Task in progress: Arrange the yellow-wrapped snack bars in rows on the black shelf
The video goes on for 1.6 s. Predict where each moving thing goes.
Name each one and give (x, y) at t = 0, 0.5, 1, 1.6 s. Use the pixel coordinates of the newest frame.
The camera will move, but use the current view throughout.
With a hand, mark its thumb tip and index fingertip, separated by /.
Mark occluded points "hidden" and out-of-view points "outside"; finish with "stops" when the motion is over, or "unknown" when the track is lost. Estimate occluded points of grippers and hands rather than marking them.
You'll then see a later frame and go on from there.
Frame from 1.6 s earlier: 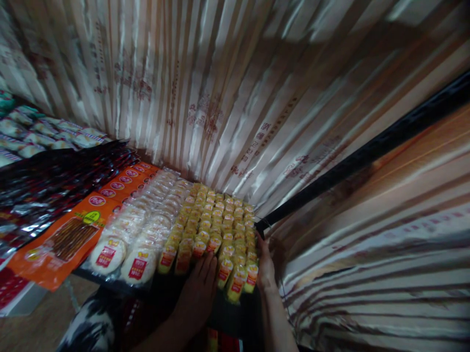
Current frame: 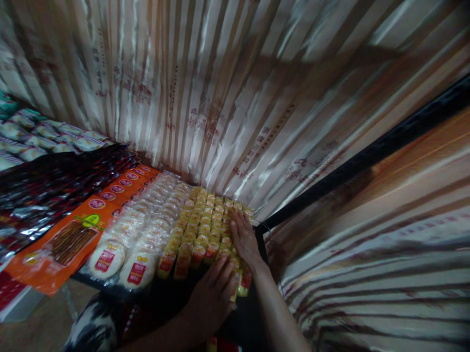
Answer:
left hand: (233, 302)/(238, 279) (233, 292)/(237, 268) stops

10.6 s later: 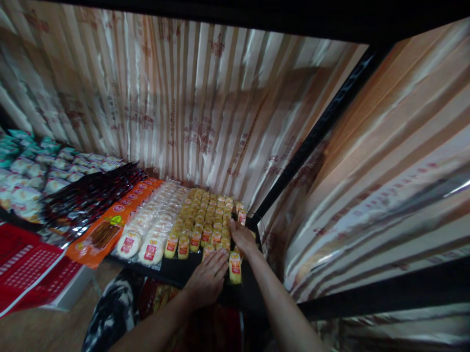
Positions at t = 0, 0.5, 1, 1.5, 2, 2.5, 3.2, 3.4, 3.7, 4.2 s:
yellow snack bar with red label: hidden hidden (208, 264) (212, 267) (207, 243) stops
yellow snack bar with red label: (232, 268) (232, 268) (232, 268) (232, 268) (232, 268) (232, 268) (230, 269) (230, 267) (223, 264) (215, 246)
left hand: (221, 279)/(231, 265) (217, 280)/(231, 267) (206, 273)/(207, 255) (207, 279)/(212, 261) (202, 260)/(206, 247) (203, 259)/(208, 249) (212, 270)/(218, 263) (225, 279)/(227, 273) (218, 284)/(221, 278) (210, 260)/(213, 252)
right hand: (231, 220)/(229, 228) (241, 245)/(239, 238) (218, 273)/(211, 261) (226, 281)/(221, 267) (212, 264)/(207, 249) (211, 262)/(206, 246) (233, 296)/(230, 278) (231, 294)/(228, 278) (230, 289)/(226, 274) (219, 272)/(215, 257)

